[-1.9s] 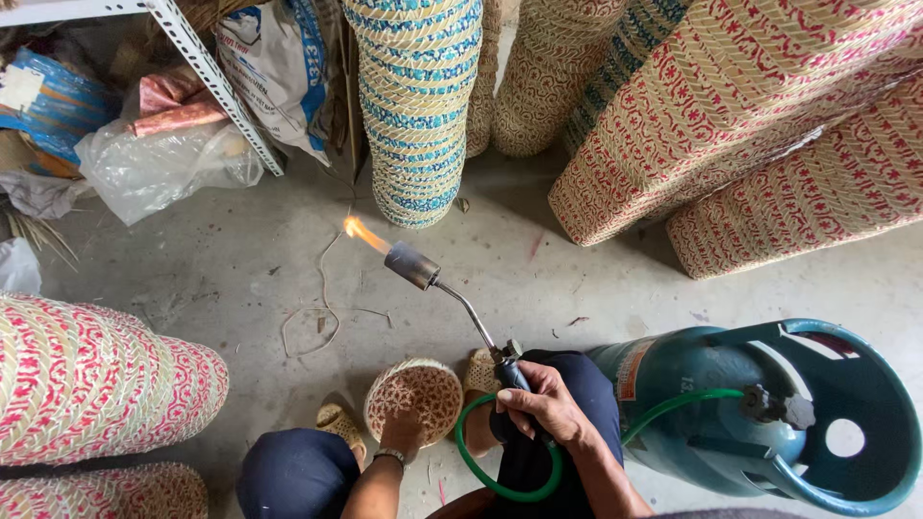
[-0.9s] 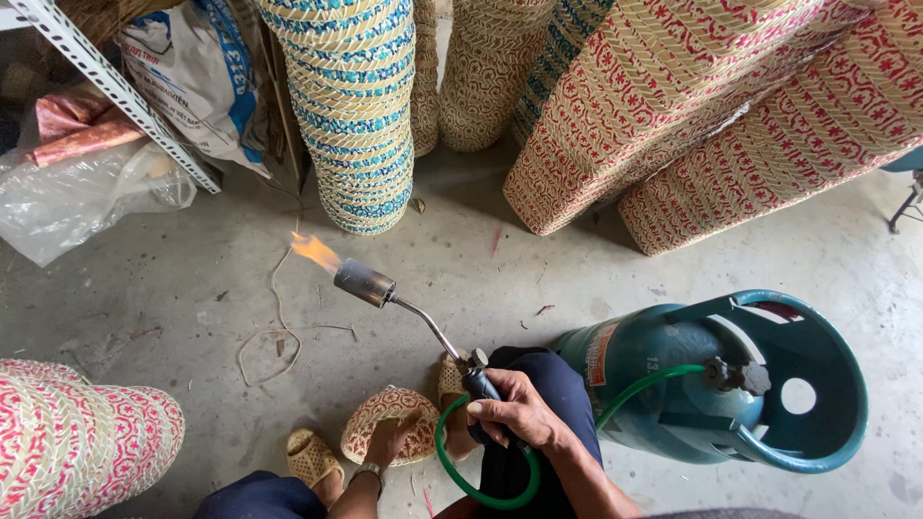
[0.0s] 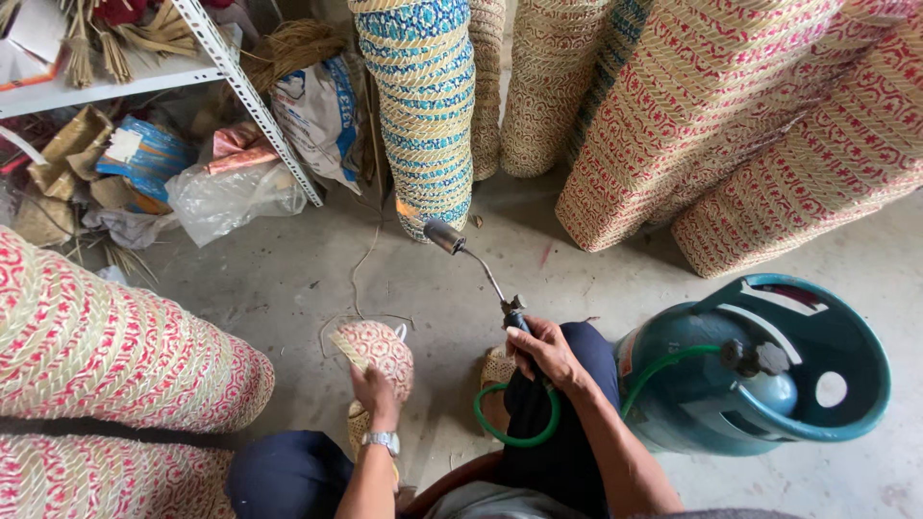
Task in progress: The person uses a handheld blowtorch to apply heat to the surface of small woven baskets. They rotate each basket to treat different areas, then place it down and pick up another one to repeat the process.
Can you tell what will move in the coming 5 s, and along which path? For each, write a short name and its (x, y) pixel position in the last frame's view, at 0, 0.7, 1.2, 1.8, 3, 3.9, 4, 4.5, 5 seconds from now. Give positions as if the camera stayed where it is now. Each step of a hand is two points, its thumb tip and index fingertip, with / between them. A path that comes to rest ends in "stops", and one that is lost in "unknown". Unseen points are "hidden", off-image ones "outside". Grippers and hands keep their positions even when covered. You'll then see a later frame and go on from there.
gas blowtorch with green hose: (487, 271) (438, 383) (447, 390) (449, 381) (459, 375) (456, 403) (457, 404) (450, 402) (411, 429)
small red-patterned woven basket: (374, 359) (248, 334) (232, 326) (238, 374) (244, 401) (256, 356) (256, 363) (279, 384) (277, 390)
left hand: (368, 365)/(356, 352) (150, 394)/(176, 355) (112, 411)/(145, 356) (107, 408)/(138, 425) (93, 447)/(137, 412) (178, 436)/(194, 392) (181, 438)/(198, 400) (233, 447)/(254, 440) (271, 435)/(281, 413)
right hand: (509, 330)/(511, 342) (506, 434)/(525, 440) (517, 451)/(535, 456) (526, 450)/(545, 456) (540, 432)/(567, 444) (530, 452)/(553, 462) (531, 451)/(554, 461) (522, 445)/(547, 455) (489, 467)/(506, 459)

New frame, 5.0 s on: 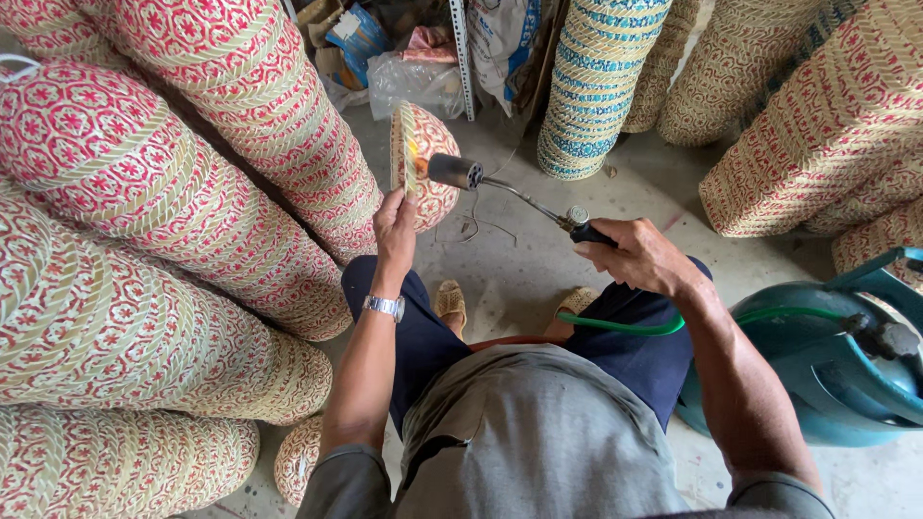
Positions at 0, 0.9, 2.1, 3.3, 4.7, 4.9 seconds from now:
gas blowtorch with green hose: (526, 199) (562, 203) (553, 170) (591, 139) (492, 234) (496, 224)
small red-patterned woven basket: (424, 166) (404, 162) (391, 152) (473, 182) (450, 179) (408, 172)
left hand: (410, 196)/(419, 189) (354, 178)/(360, 164) (422, 232)/(426, 219) (495, 259)/(498, 248) (423, 235)/(416, 219) (401, 236)/(387, 220)
right hand: (579, 245)/(593, 253) (607, 261)/(624, 281) (598, 228)/(612, 237) (567, 217)/(593, 227) (534, 272)/(548, 266) (539, 274)/(552, 267)

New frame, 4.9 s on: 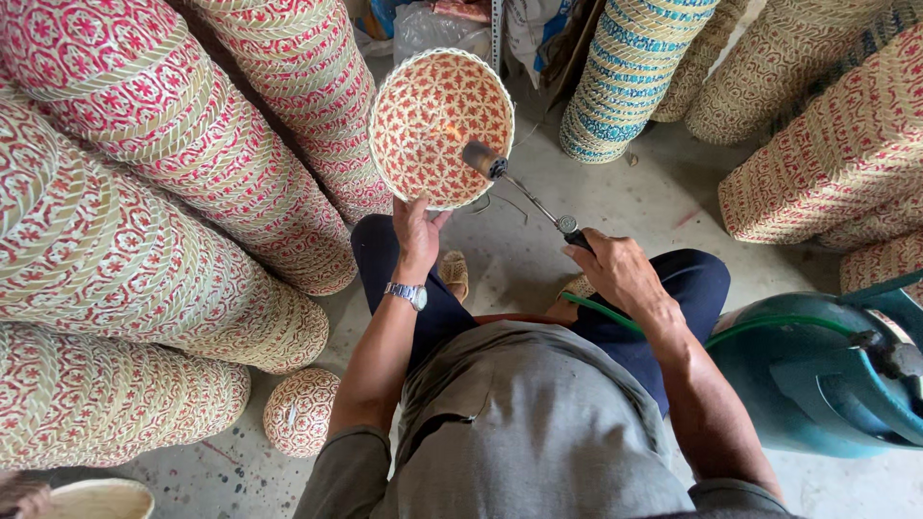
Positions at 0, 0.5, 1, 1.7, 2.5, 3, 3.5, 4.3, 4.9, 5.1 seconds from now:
gas blowtorch with green hose: (529, 196) (550, 187) (557, 185) (576, 160) (531, 198) (605, 186) (564, 185) (560, 198) (612, 172) (596, 183)
small red-patterned woven basket: (441, 130) (407, 111) (415, 120) (434, 124) (503, 145) (463, 124) (489, 145) (493, 147) (471, 163) (490, 147)
left hand: (425, 196)/(413, 177) (411, 184)/(389, 173) (420, 189)/(403, 179) (428, 192)/(412, 176) (461, 193)/(454, 178) (414, 159)/(411, 143) (436, 167)/(437, 160) (431, 150)/(430, 159) (422, 136)/(415, 117) (432, 150)/(431, 163)
right hand: (566, 254)/(580, 248) (577, 255)/(591, 254) (588, 247)/(607, 249) (604, 223)/(620, 233) (565, 243)/(580, 241) (635, 246)/(645, 276) (604, 236)/(610, 251) (595, 246)/(606, 265) (645, 227)/(656, 259) (635, 239)/(645, 264)

